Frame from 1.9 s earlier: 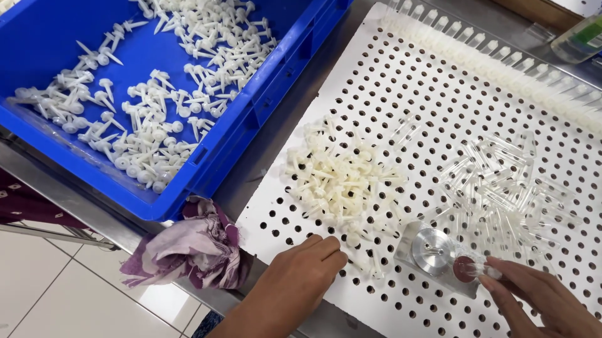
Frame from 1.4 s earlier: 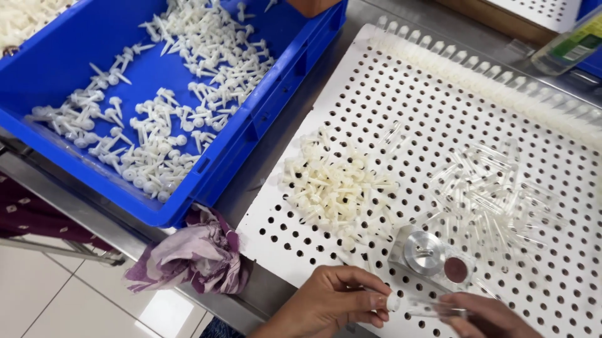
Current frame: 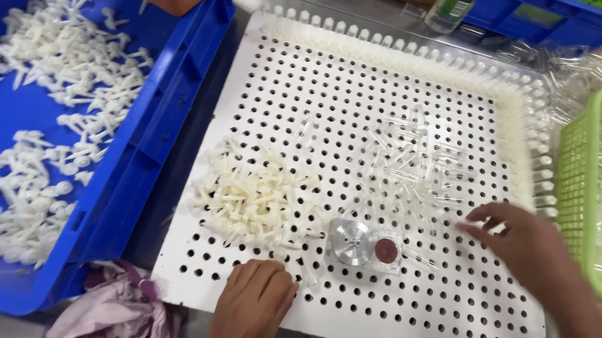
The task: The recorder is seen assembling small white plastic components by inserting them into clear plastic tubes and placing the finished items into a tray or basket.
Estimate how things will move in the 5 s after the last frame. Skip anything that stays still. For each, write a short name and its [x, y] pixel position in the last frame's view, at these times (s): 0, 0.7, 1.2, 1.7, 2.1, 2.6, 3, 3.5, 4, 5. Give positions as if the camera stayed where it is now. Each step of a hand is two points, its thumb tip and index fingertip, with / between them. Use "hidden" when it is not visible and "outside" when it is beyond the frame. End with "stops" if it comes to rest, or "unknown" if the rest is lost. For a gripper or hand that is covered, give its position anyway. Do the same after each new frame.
clear plastic tube: [455, 226] [410, 244] [415, 270] [375, 301] [520, 251] hidden hidden hidden hidden hidden
white plastic pin: hidden hidden [312, 300] [354, 303] [502, 243] hidden hidden hidden hidden hidden
clear plastic tube: hidden hidden hidden hidden hidden hidden [430, 247] [411, 242] [405, 243] [434, 294]
white plastic pin: hidden hidden hidden hidden hidden hidden hidden hidden [269, 253] [415, 290]
left hand: [293, 288]/[287, 278] [278, 301]/[287, 280] [312, 301]/[317, 293] [343, 320]/[345, 310] [360, 336]/[354, 310] outside/[353, 316] outside/[352, 320] [271, 281]/[271, 273] [276, 282]/[274, 276] [334, 288]/[337, 277]
right hand: [472, 228]/[474, 219] [423, 250]/[424, 236] [421, 271]/[417, 255] [404, 291]/[400, 287] [544, 264]/[541, 265] [499, 260]/[513, 242] [433, 255]/[440, 233] [424, 249]/[425, 232] [416, 252]/[421, 233] [472, 297]/[467, 292]

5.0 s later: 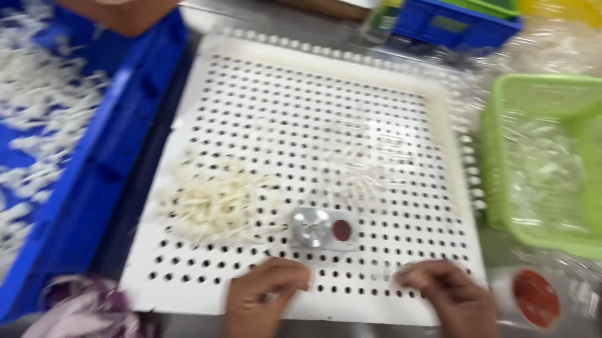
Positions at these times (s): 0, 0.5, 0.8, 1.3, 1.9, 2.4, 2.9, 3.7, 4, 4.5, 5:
clear plastic tube: [393, 277] [468, 224] [471, 220] hidden hidden hidden hidden hidden hidden hidden hidden
white plastic pin: [378, 277] [454, 223] hidden hidden hidden hidden hidden hidden hidden hidden hidden
clear plastic tube: hidden hidden [385, 188] [403, 195] [361, 234] [356, 283] [356, 286] [476, 240] [479, 228] hidden hidden
white plastic pin: hidden hidden hidden hidden [254, 251] [314, 293] [337, 287] [463, 241] [466, 231] hidden hidden
left hand: [301, 284]/[303, 273] [285, 269]/[278, 252] [272, 281]/[272, 253] [262, 284]/[260, 270] [255, 288]/[253, 272] [290, 297]/[298, 290] [306, 300]/[308, 289] [198, 259]/[192, 234] [186, 257]/[185, 236] [186, 265]/[180, 242] [229, 286]/[234, 271]
right hand: [426, 274]/[422, 270] [477, 233]/[483, 215] [393, 196]/[393, 184] [398, 205]/[404, 181] [364, 243]/[364, 228] [377, 283]/[369, 266] [388, 274]/[387, 276] [508, 250]/[510, 244] [475, 231]/[482, 217] unknown

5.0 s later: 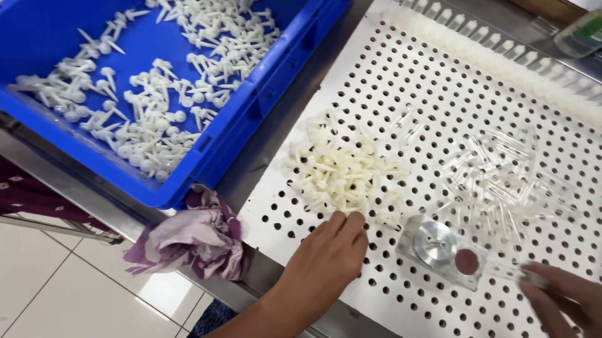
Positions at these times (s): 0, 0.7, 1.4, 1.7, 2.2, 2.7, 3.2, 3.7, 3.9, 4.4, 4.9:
clear plastic tube: hidden [493, 265] [446, 301] [453, 303] outside hidden hidden hidden hidden hidden hidden
white plastic pin: hidden [369, 254] [420, 294] [430, 293] outside hidden hidden hidden hidden hidden hidden
clear plastic tube: hidden hidden hidden hidden hidden [560, 213] [501, 270] [497, 264] [509, 286] [438, 303] outside
white plastic pin: hidden hidden hidden hidden hidden hidden hidden hidden [352, 253] [414, 295] outside
left hand: [345, 259]/[355, 246] [375, 266]/[372, 255] [415, 302]/[420, 292] [412, 298]/[419, 282] [298, 192]/[296, 172] [298, 188]/[296, 176] [303, 242]/[313, 221] [312, 249]/[320, 240] [361, 258]/[362, 251] [411, 304]/[413, 294] [327, 202]/[325, 176]

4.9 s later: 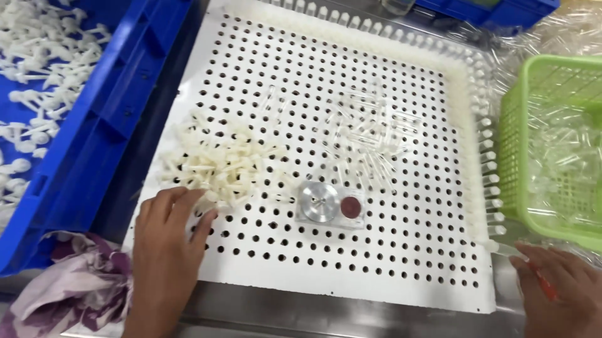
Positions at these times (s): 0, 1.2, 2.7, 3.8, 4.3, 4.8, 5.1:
clear plastic tube: hidden [409, 217] [346, 271] [511, 276] hidden hidden hidden
white plastic pin: hidden [205, 228] [324, 274] [493, 271] hidden hidden hidden
clear plastic tube: hidden hidden hidden hidden [415, 121] [432, 172] [377, 214]
left hand: [214, 216]/[201, 191] [206, 249]/[206, 232] [305, 283]/[307, 275] [242, 242]/[237, 228] [237, 250]/[233, 229] [220, 258]/[217, 237] [223, 256]/[221, 237]
right hand: [514, 263]/[519, 246] [409, 227]/[423, 216] [377, 269]/[374, 260] [525, 290]/[532, 280] [425, 124]/[426, 117] [420, 174]/[425, 169] [392, 222]/[392, 204]

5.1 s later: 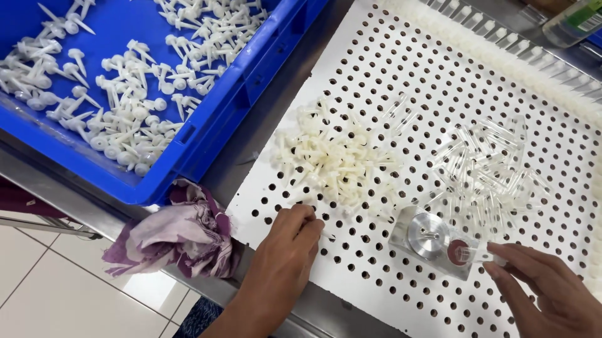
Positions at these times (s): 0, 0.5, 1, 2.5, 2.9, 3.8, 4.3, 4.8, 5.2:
clear plastic tube: [475, 255] [485, 278] [437, 299] hidden hidden hidden hidden hidden hidden
white plastic pin: hidden [373, 267] [412, 295] hidden hidden hidden hidden hidden hidden
clear plastic tube: hidden hidden hidden hidden hidden [407, 299] [418, 312] outside hidden
white plastic pin: hidden hidden hidden hidden [294, 207] [397, 314] [398, 305] outside hidden
left hand: [316, 245]/[320, 226] [372, 273]/[376, 264] [402, 295]/[408, 290] [339, 14]/outside [310, 212]/[308, 204] [379, 306]/[389, 304] [392, 315]/[395, 299] [279, 174]/[282, 152] [273, 189]/[272, 172]
right hand: [493, 270]/[498, 251] [494, 286]/[498, 270] [459, 303]/[457, 292] [431, 225]/[427, 216] [428, 248]/[424, 237] [424, 306]/[418, 291] [442, 306]/[431, 306] outside [551, 310]/[562, 292]

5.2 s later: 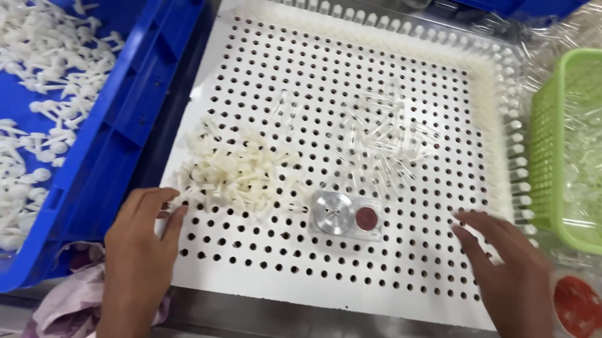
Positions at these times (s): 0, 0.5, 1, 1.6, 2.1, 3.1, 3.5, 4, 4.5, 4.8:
clear plastic tube: hidden [423, 162] [392, 214] [379, 257] [362, 263] hidden hidden hidden hidden hidden
white plastic pin: hidden hidden [246, 219] [321, 268] [344, 266] hidden hidden hidden hidden hidden
clear plastic tube: hidden hidden hidden hidden hidden hidden hidden [406, 144] [381, 214] [378, 216]
left hand: [183, 209]/[177, 194] [186, 232]/[182, 212] [250, 245]/[248, 227] [301, 268]/[312, 259] [326, 281]/[326, 268] [195, 218]/[189, 203] [186, 228]/[179, 210] [235, 259]/[227, 253] [241, 263]/[244, 247] [242, 261]/[245, 243]
right hand: [461, 232]/[465, 214] [415, 185]/[426, 163] [400, 224]/[404, 209] [402, 254]/[399, 240] [395, 255]/[389, 249] [437, 133]/[438, 128] [434, 146]/[439, 126] [409, 158]/[402, 143] [391, 221]/[392, 196] [384, 223]/[385, 201]

